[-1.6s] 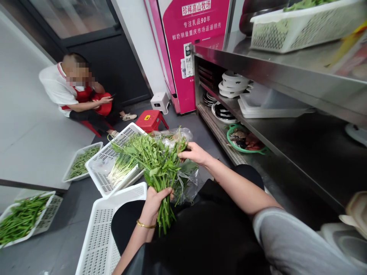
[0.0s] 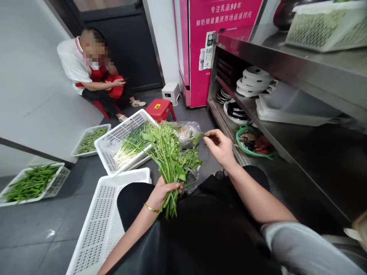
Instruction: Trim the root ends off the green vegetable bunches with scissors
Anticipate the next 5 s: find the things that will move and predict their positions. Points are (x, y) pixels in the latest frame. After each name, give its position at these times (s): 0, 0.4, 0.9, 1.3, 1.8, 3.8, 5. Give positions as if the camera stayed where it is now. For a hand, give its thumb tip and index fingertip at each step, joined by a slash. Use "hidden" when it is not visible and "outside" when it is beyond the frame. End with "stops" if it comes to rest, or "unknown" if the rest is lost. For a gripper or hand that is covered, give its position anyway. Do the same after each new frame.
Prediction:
bunch of leafy green stalks: (170, 162) (170, 155) (174, 156) (168, 164) (174, 160) (146, 171) (160, 166)
left hand: (181, 184)/(181, 178) (182, 181)/(178, 171) (183, 181)/(179, 168) (178, 178)/(175, 172) (181, 183)/(181, 176) (156, 169)/(157, 169) (169, 170)/(166, 170)
right hand: (203, 141)/(202, 140) (174, 156)/(175, 156) (173, 164)/(173, 156) (177, 192)/(176, 192) (189, 147)/(191, 150) (178, 161)/(182, 157) (178, 196)/(181, 194)

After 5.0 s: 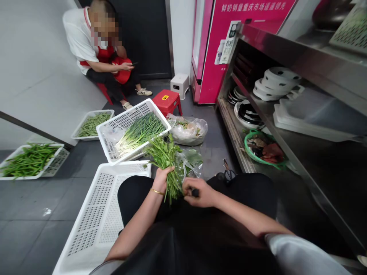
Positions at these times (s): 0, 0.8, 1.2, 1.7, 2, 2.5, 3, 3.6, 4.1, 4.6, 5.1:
bunch of leafy green stalks: (166, 161) (174, 151) (174, 150) (178, 153) (173, 152) (175, 152) (178, 153) (180, 154) (173, 145) (172, 139) (191, 138)
left hand: (176, 167)/(172, 166) (183, 173)/(179, 167) (184, 172)/(182, 167) (184, 175)/(181, 167) (181, 175)/(181, 168) (183, 177)/(181, 167) (185, 174)/(181, 167) (184, 179)/(182, 173) (181, 164)/(178, 158) (186, 160)/(181, 151) (192, 160)/(192, 156)
right hand: (188, 198)/(191, 197) (185, 159)/(186, 158) (188, 162)/(188, 162) (186, 161)/(188, 166) (210, 148)/(207, 155) (188, 145)/(192, 145) (195, 145)/(200, 147) (200, 144)/(203, 147) (198, 176)/(201, 170) (176, 182)/(172, 172) (186, 182)/(185, 179)

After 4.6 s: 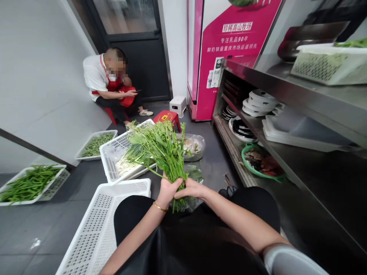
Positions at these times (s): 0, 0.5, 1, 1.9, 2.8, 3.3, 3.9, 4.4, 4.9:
bunch of leafy green stalks: (169, 157) (186, 155) (180, 159) (167, 164) (154, 165) (157, 162) (166, 164) (159, 167) (167, 165)
left hand: (182, 176)/(178, 167) (186, 176)/(188, 172) (177, 192)/(183, 179) (183, 191)/(184, 186) (167, 179)/(165, 181) (177, 176)/(174, 173) (182, 185)/(180, 178) (175, 180)/(174, 181) (180, 186)/(178, 183)
right hand: (174, 199)/(170, 189) (183, 198)/(182, 196) (180, 213)/(176, 206) (191, 201)/(196, 198) (223, 163)/(221, 168) (184, 182)/(185, 187) (184, 175)/(185, 176) (195, 197)/(198, 197) (186, 169)/(182, 162)

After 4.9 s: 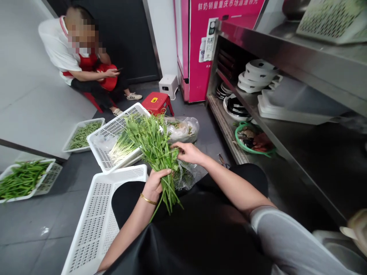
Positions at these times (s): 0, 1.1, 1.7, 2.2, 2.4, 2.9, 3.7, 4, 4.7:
bunch of leafy green stalks: (158, 151) (145, 159) (157, 155) (152, 161) (141, 158) (154, 136) (162, 150) stops
left hand: (172, 171)/(170, 168) (162, 173)/(160, 171) (171, 183)/(169, 183) (165, 179)/(162, 181) (161, 169)/(160, 171) (175, 168)/(172, 157) (172, 174)/(173, 172) (174, 174)/(174, 171) (175, 175)/(172, 174)
right hand: (178, 153)/(174, 146) (139, 154)/(140, 155) (182, 172)/(184, 170) unknown

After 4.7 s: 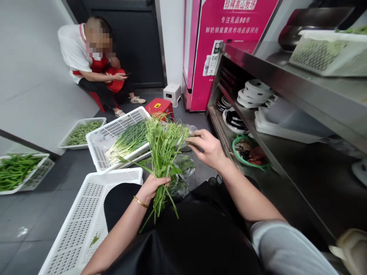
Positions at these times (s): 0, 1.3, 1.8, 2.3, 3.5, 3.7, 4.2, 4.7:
bunch of leafy green stalks: (163, 157) (170, 157) (170, 158) (172, 159) (175, 159) (175, 162) (177, 162) (174, 156)
left hand: (171, 180)/(168, 178) (176, 180)/(172, 176) (176, 180)/(172, 176) (176, 180)/(172, 173) (174, 181)/(175, 171) (173, 180)/(172, 169) stops
right hand: (190, 146)/(186, 142) (192, 149)/(193, 151) (187, 151)/(190, 154) (194, 154)/(188, 153) (165, 166)/(168, 158) (162, 157)/(165, 148) (179, 148)/(183, 149) (203, 190)/(207, 189)

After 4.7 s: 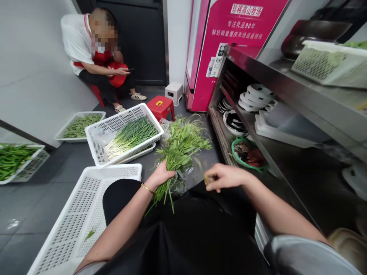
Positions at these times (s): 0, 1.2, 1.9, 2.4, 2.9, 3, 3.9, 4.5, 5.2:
bunch of leafy green stalks: (177, 152) (177, 154) (179, 151) (172, 152) stops
left hand: (175, 172)/(174, 164) (175, 173)/(176, 162) (183, 174)/(179, 170) (177, 171)/(176, 169) (178, 172)/(175, 171) (178, 172)/(175, 171) (175, 174)/(174, 171) (173, 173)/(171, 169) (173, 167)/(171, 170)
right hand: (207, 185)/(210, 185) (194, 141)/(194, 141) (187, 148)/(188, 147) (185, 153)/(188, 152) (188, 145)/(188, 147) (196, 137)/(194, 139) (179, 166)/(180, 166) (196, 155)/(192, 152) (185, 155)/(184, 151)

